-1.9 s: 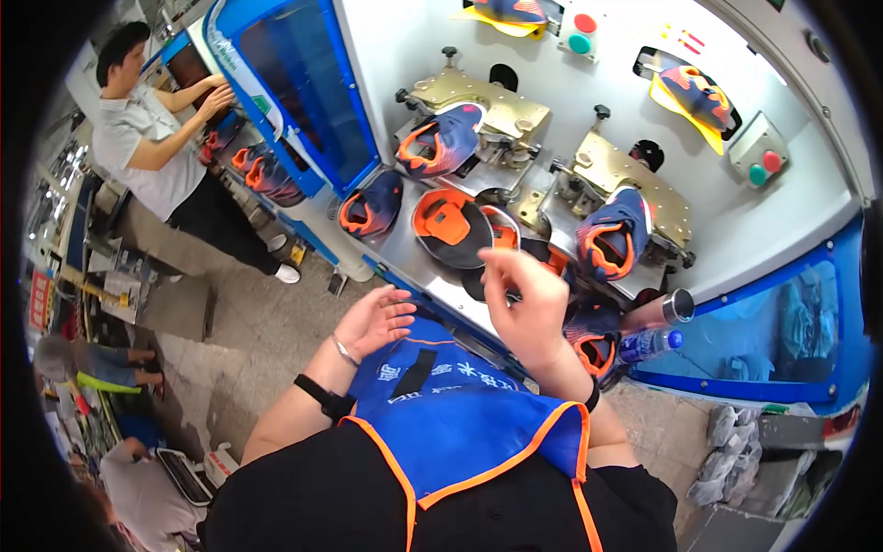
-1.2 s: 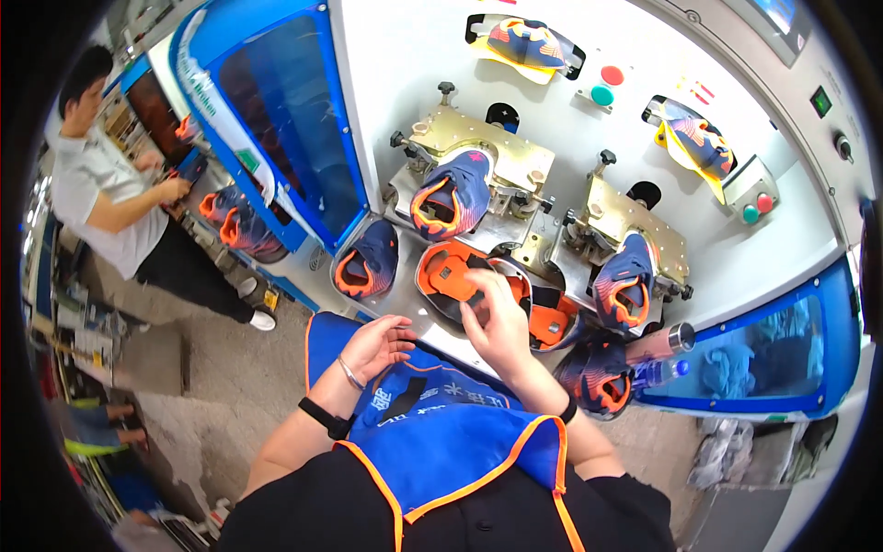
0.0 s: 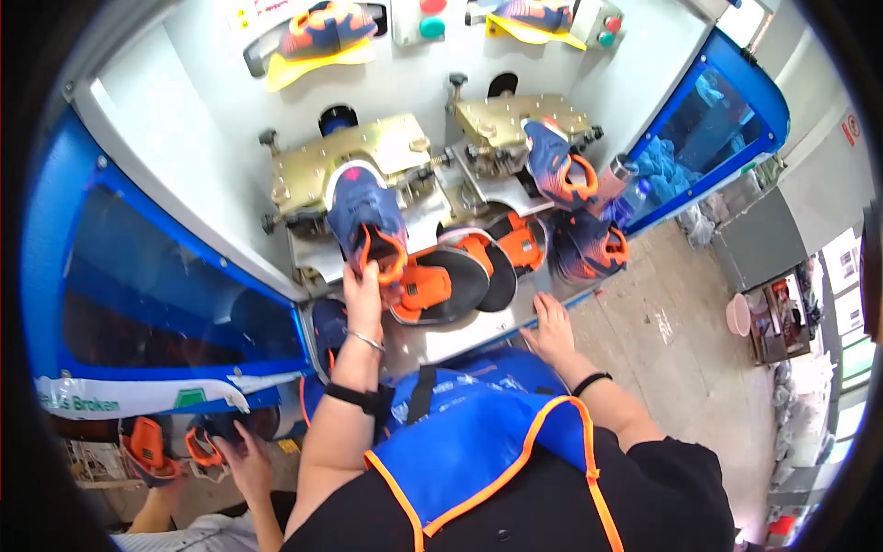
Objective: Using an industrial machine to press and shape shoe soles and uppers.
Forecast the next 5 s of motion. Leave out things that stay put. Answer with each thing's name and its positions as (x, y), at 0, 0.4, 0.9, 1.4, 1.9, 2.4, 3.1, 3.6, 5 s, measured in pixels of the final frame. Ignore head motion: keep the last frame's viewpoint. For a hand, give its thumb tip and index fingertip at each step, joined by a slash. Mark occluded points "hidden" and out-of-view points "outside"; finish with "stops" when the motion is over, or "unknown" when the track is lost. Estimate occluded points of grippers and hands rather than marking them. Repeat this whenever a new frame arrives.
navy and orange shoe upper: (368, 225) (435, 298) (346, 345) (340, 338) (327, 330) stops
navy and orange shoe upper: (326, 30) (326, 30) (326, 30) (326, 30) (316, 169) (361, 233) (359, 215) (357, 207) (372, 224)
left hand: (371, 262)/(370, 258) (425, 344)/(406, 309) (334, 381)/(327, 374) (347, 372)/(342, 382) (340, 313)/(356, 303) (351, 257)/(372, 245) (344, 231)/(368, 232) (344, 233)/(367, 233) (340, 266)/(377, 270)
right hand: (523, 330)/(537, 298) (484, 271)/(492, 263) (399, 345)/(391, 332) (338, 206)/(323, 194) (359, 229)/(365, 215) (380, 292)/(377, 250) (350, 253)/(343, 215) (352, 255)/(344, 219) (429, 253)/(433, 229)

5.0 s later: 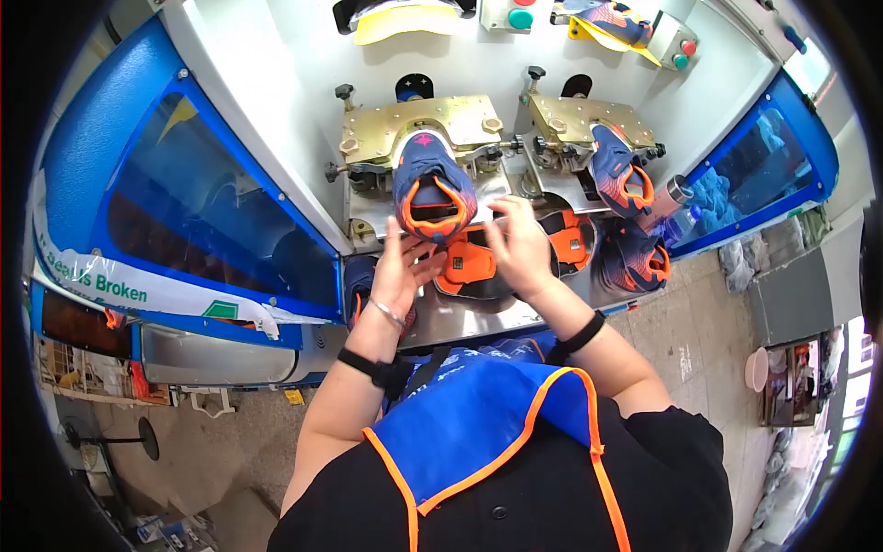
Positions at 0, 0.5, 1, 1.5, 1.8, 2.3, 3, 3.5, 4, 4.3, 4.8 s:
navy and orange shoe upper: (472, 265) (477, 288) (452, 244) (397, 107) (409, 8) stops
left hand: (395, 224)/(428, 236) (464, 328)/(485, 281) (408, 241)/(429, 219) (328, 232)/(361, 198) (353, 265)/(392, 254) (371, 262)/(405, 260) (453, 260)/(484, 267) (507, 245)/(523, 253) (597, 195)/(568, 207) (605, 179)/(591, 192) (605, 176)/(601, 188)
right hand: (484, 229)/(492, 207) (513, 279)/(515, 286) (528, 356)/(541, 316) (484, 169)/(471, 138) (441, 22)/(442, 4) (479, 61)/(473, 49) (512, 111)/(507, 108) (578, 322)/(569, 321) (605, 296)/(601, 303) (611, 294)/(599, 300) (611, 284)/(594, 292)

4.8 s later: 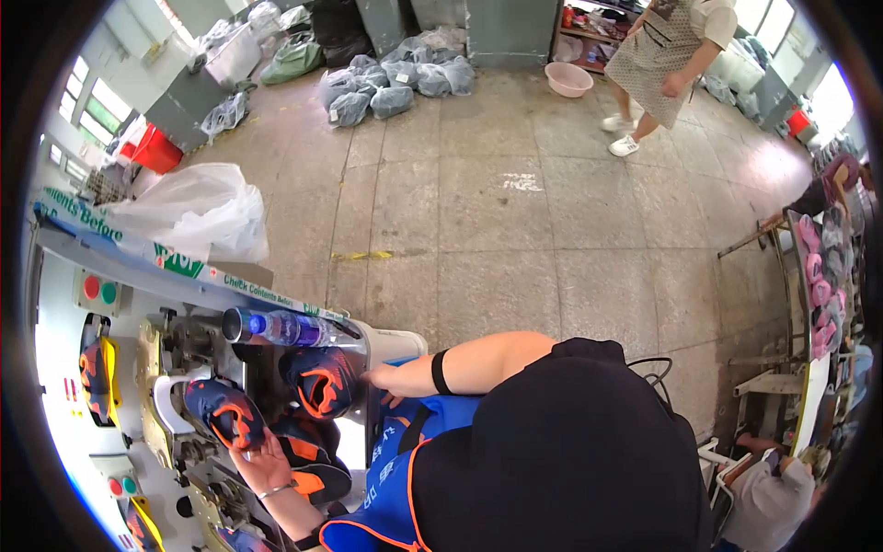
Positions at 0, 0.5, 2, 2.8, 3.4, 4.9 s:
navy and orange shoe upper: (225, 413) (255, 439) outside stops
navy and orange shoe upper: (95, 375) (95, 375) (100, 381) (207, 431) (204, 420) (214, 416)
left hand: (227, 439)/(242, 426) (282, 473)/(281, 450) outside (235, 442)/(246, 423) (231, 432)/(245, 411) (260, 418)/(282, 407)
right hand: (356, 376)/(368, 379) (381, 375)/(388, 373) (108, 387)/(105, 371) (242, 437)/(236, 424) (227, 435)/(207, 418) (244, 415)/(222, 402)

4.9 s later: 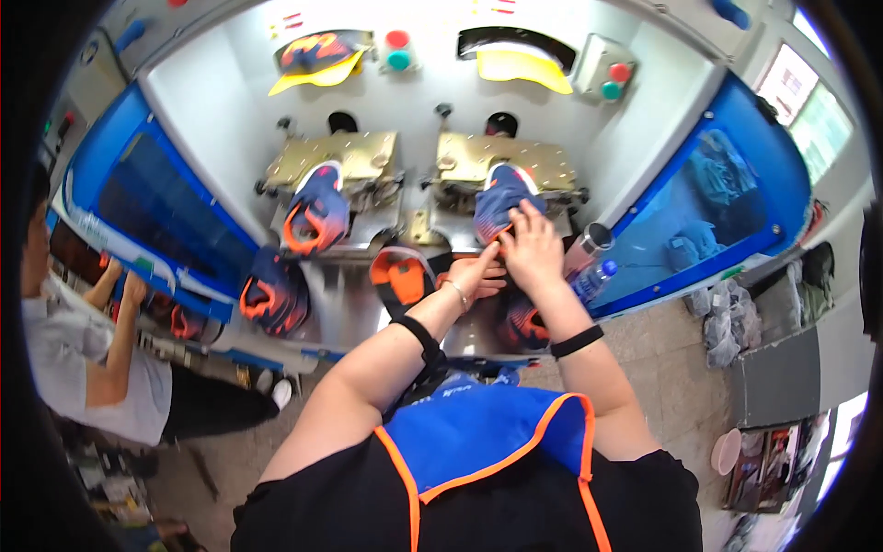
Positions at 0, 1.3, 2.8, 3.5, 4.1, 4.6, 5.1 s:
navy and orange shoe upper: (402, 279) (428, 227) (525, 51) stops
left hand: (495, 249)/(497, 267) (399, 241)/(407, 211) (341, 274)/(350, 275) (341, 263)/(320, 250) (377, 270)/(340, 229) (323, 503)/(326, 502) (455, 500)/(459, 500)
right hand: (505, 236)/(516, 211) (456, 320)/(458, 291) (514, 167)/(504, 173) (438, 367)/(413, 337) (438, 348)/(421, 325) (320, 399)/(297, 392) (312, 427)/(294, 421)

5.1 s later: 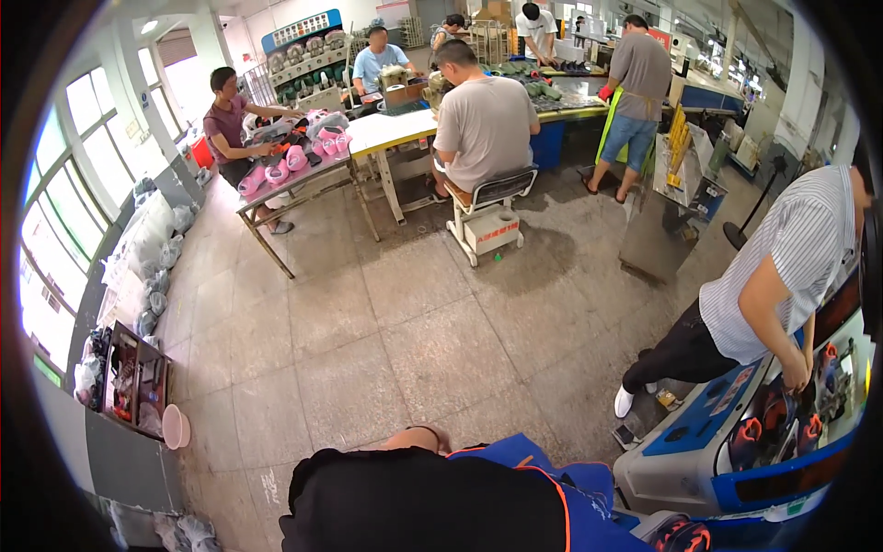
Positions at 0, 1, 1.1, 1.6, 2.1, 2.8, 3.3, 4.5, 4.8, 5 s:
left hand: (441, 453)/(437, 449) (482, 413)/(477, 412) (483, 419)/(478, 417) (564, 403)/(563, 399) outside outside outside unknown
right hand: (603, 473)/(621, 466) (616, 461)/(624, 463) (621, 478)/(628, 481) outside outside outside outside outside outside outside

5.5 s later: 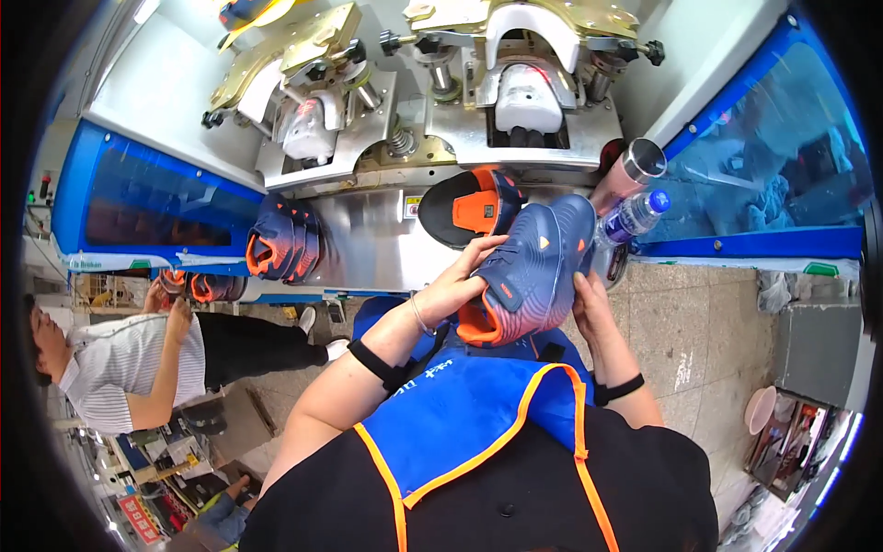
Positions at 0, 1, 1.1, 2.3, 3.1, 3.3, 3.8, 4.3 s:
stack of navy shoe uppers: (284, 239) (284, 239) (286, 240) (318, 404) outside outside outside outside
stack of navy shoe uppers: (538, 268) (355, 240) (353, 240) (309, 339) outside outside outside outside
left hand: (482, 296)/(509, 239) (255, 249)/(285, 248) (259, 248)/(289, 248) (324, 422)/(321, 410) outside outside outside outside
right hand: (574, 273)/(575, 254) (333, 223)/(337, 226) (333, 223)/(338, 225) (292, 325)/(306, 340) outside outside outside outside

